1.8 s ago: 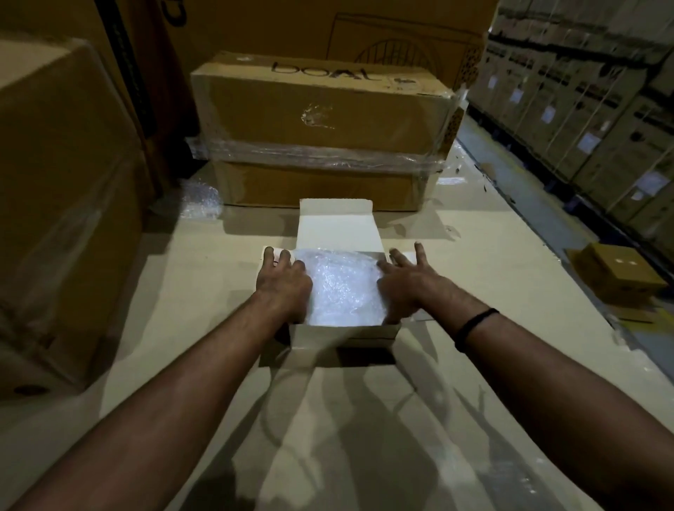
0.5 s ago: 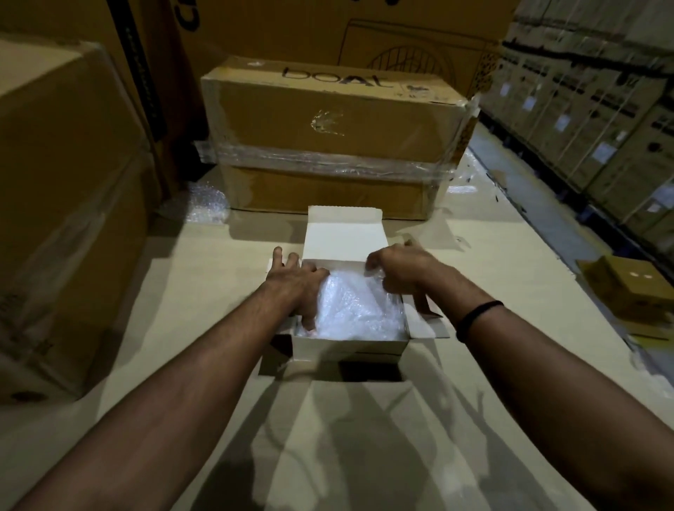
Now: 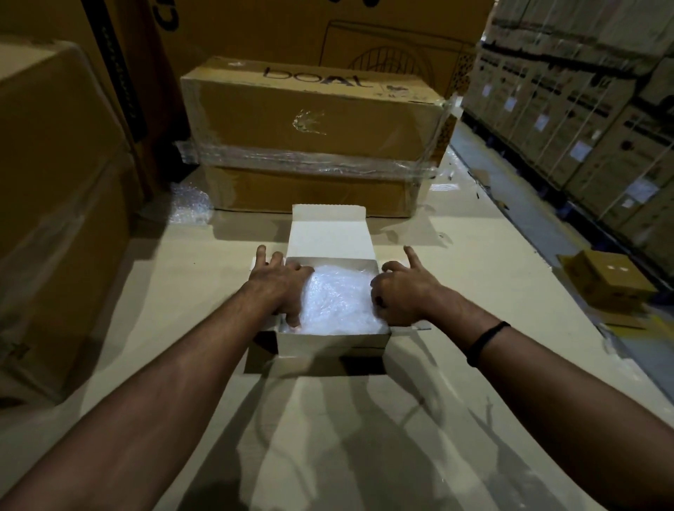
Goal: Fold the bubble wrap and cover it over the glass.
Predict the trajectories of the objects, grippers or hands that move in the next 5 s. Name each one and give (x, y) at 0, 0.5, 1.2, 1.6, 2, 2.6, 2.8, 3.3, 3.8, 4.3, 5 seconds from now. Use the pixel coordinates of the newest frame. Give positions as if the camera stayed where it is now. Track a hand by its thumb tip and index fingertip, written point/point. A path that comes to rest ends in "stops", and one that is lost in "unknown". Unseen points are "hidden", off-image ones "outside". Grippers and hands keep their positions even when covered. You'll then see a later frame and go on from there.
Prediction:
left hand: (298, 326)/(311, 266) (299, 323)/(301, 254) (327, 328)/(294, 347) (327, 333)/(296, 344) (326, 332)/(296, 346) (327, 334)/(296, 349) (327, 335)/(297, 349) (326, 336)/(296, 352) (330, 344)/(295, 351) (300, 312)/(299, 282) (296, 328)/(299, 265)
right hand: (376, 307)/(383, 307) (382, 320)/(382, 321) (322, 270)/(299, 266) (308, 278)/(284, 280) (303, 274)/(284, 278) (348, 249)/(348, 261) (363, 280)/(367, 285) (379, 294)/(374, 295) (381, 324)/(361, 319) (378, 302)/(367, 276) (371, 321)/(366, 281)

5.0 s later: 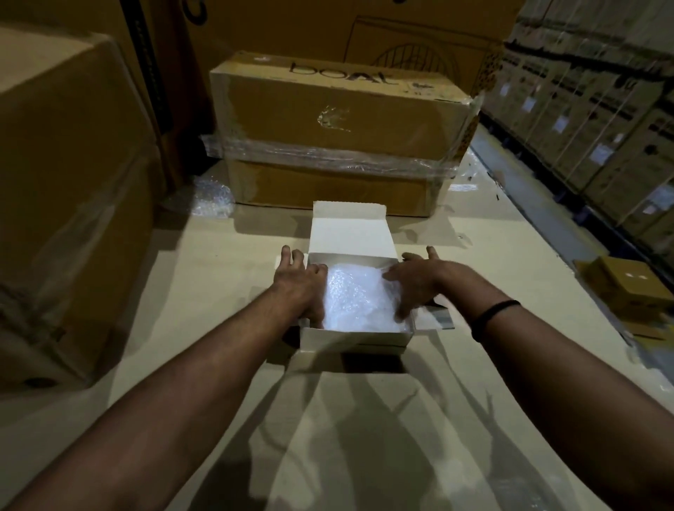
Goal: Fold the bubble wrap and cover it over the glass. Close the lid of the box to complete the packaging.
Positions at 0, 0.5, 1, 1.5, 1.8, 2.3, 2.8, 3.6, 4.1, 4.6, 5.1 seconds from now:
clear bubble wrap sheet: (357, 297) (350, 296) (348, 296) (357, 295) (356, 295) (347, 291) (367, 296) (381, 293) (356, 295) stops
left hand: (317, 323)/(321, 260) (320, 324)/(324, 262) (325, 329)/(319, 284) (316, 326)/(312, 292) (313, 321)/(315, 287) (292, 284)/(294, 281) (348, 302)/(334, 264) (403, 314)/(397, 282) (369, 278)/(369, 251) (338, 284)/(334, 259) (333, 287)/(329, 261)
right hand: (393, 319)/(387, 279) (358, 325)/(362, 272) (361, 327)/(349, 296) (392, 330)/(391, 286) (388, 325)/(389, 288) (343, 324)/(335, 313) (418, 298)/(428, 298) (417, 299)/(422, 297) (430, 287)/(425, 278) (364, 300)/(372, 272) (378, 267)/(383, 251)

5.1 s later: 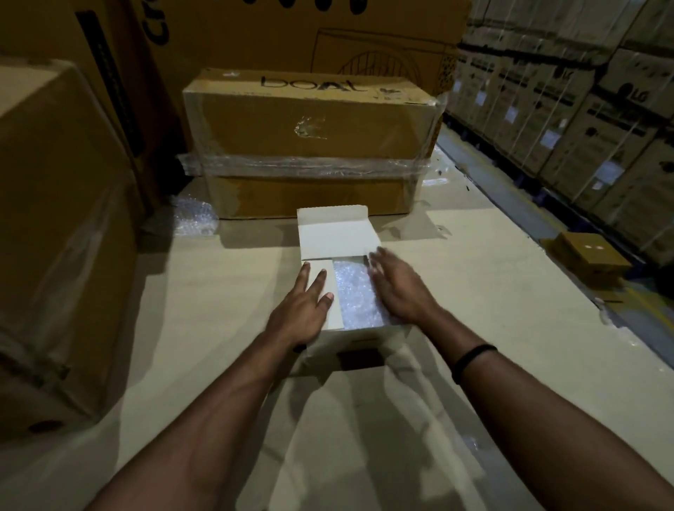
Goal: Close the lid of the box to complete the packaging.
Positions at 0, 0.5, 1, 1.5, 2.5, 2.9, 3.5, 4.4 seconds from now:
small white cardboard box: (350, 301) (352, 299) (353, 301) (348, 304) (345, 279) stops
left hand: (331, 291)/(324, 266) (329, 293)/(323, 269) (309, 226)/(287, 201) (318, 324)/(314, 298) (306, 293)/(302, 270) (305, 296)/(301, 263) (301, 315)/(304, 274) (314, 306)/(313, 283)
right hand: (373, 266)/(375, 250) (369, 186)/(370, 202) (389, 222)/(384, 208) (390, 314)/(385, 292) (378, 285)/(376, 268) (375, 288)/(378, 262) (349, 313)/(339, 277) (369, 305)/(376, 275)

